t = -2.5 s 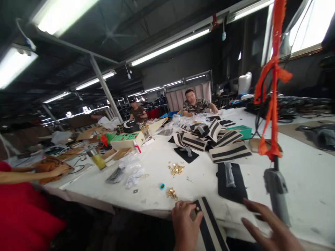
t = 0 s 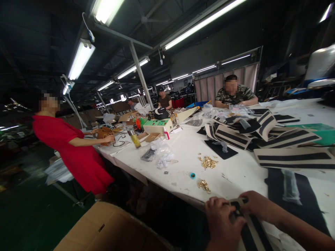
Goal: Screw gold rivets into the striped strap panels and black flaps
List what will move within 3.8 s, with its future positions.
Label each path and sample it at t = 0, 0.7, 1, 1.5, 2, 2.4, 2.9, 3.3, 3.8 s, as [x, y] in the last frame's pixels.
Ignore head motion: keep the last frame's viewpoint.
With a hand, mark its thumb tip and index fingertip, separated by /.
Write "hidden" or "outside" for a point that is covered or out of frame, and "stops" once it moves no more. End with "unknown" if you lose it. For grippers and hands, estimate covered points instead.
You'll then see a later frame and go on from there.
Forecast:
black flap with striped beige back: [250, 229] outside outside outside outside outside outside outside outside
left hand: [246, 222]/[237, 211] [243, 213]/[239, 206] [242, 212]/[239, 205] [245, 216]/[240, 208] [250, 222]/[240, 211] [247, 215]/[243, 207] [272, 220]/[268, 212] [287, 224]/[282, 215] [289, 224]/[284, 217]
right hand: [244, 211]/[240, 210] [246, 207]/[245, 208] [246, 206]/[244, 207] [244, 207]/[246, 211] [242, 210]/[246, 215] [247, 208]/[248, 210] [271, 213]/[270, 214] [287, 213]/[282, 208] outside

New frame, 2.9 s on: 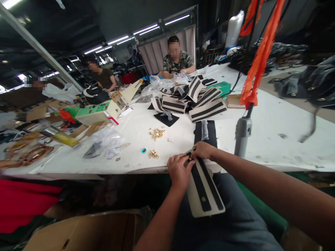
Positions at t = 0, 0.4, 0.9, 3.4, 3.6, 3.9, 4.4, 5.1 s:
grey electric screwdriver: [242, 137] [242, 137] [243, 138] [207, 132] [208, 132] [214, 123] [252, 129] [238, 127]
black flap with striped beige back: [203, 187] [209, 184] [207, 183] stops
left hand: [192, 161]/[190, 158] [199, 159]/[197, 156] [200, 159]/[198, 156] [199, 157]/[197, 154] [199, 157]/[197, 154] [199, 158]/[197, 154] [197, 158]/[191, 149] [196, 159]/[191, 155]
right hand: [192, 157]/[192, 158] [200, 153]/[198, 151] [241, 137]/[250, 131] [187, 141]/[192, 147] [187, 141]/[192, 146] [195, 129]/[198, 131] [243, 133]/[248, 132] [200, 154]/[202, 151]

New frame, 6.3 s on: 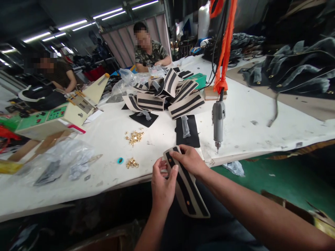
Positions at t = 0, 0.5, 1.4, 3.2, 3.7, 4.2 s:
black flap with striped beige back: [186, 185] [175, 186] [167, 182] [189, 168] [191, 178] [193, 191]
left hand: [174, 165]/[162, 158] [170, 168]/[153, 162] [162, 175]/[152, 165] [190, 174]/[174, 158] unknown
right hand: [170, 151]/[173, 156] [165, 177]/[162, 167] [166, 181]/[169, 160] unknown

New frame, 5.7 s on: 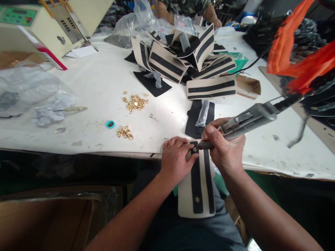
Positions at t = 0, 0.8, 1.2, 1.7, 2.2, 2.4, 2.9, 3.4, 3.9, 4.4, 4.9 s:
grey electric screwdriver: [243, 123] [236, 123] [234, 123] [237, 130] [226, 135] [225, 124] [225, 126] [221, 127] [267, 119] [256, 129] [256, 129]
black flap with striped beige back: [196, 181] [196, 182] [196, 182] [197, 182] [199, 180] [198, 181] [196, 180] [196, 178] [193, 174] [194, 176] [196, 183]
left hand: [197, 155]/[194, 147] [197, 151]/[195, 146] [196, 151]/[195, 146] [198, 151]/[196, 146] [199, 150]/[195, 145] [199, 151]/[195, 144] [198, 152]/[195, 145] [199, 150]/[195, 144] [193, 156]/[191, 145] [188, 159]/[181, 154] [199, 186]/[190, 167]
right hand: [205, 127]/[210, 133] [198, 134]/[207, 138] [199, 135]/[208, 138] [202, 142]/[212, 139] [200, 139]/[211, 141] [208, 127]/[217, 133] [205, 131]/[215, 136] [201, 131]/[210, 134] [253, 121]/[248, 119] [240, 174]/[243, 164] [198, 195]/[191, 188]

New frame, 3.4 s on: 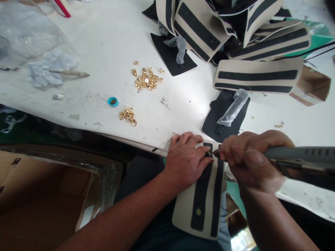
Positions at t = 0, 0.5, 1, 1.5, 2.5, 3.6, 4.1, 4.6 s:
grey electric screwdriver: [296, 164] outside [333, 167] stops
black flap with striped beige back: [201, 192] [199, 186] [199, 187] [203, 209] outside [190, 226] [188, 237] outside
left hand: [214, 158]/[210, 150] [204, 163]/[205, 150] [196, 164]/[191, 158] [209, 221]/[201, 184] outside/[204, 208] [167, 170]/[178, 163] [162, 189]/[169, 170] unknown
right hand: [242, 152]/[253, 158] outside/[321, 144] [266, 211]/[271, 195] [202, 221]/[196, 213] outside outside/[213, 212] outside/[212, 236] unknown

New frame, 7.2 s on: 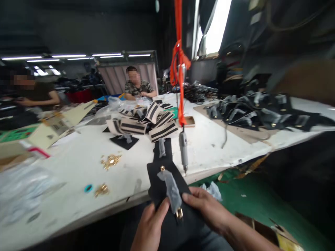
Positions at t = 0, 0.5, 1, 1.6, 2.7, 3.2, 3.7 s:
black flap with striped beige back: [172, 195] [270, 88] hidden hidden hidden hidden hidden
black flap with striped beige back: [163, 149] [163, 149] [163, 149] [159, 157] [125, 249] [117, 249] [110, 250]
right hand: [186, 195]/[181, 204] [272, 95]/[266, 104] [174, 189]/[178, 193] [153, 150]/[156, 143] [109, 198]/[109, 197] [107, 197]/[109, 200] [108, 195]/[111, 198]

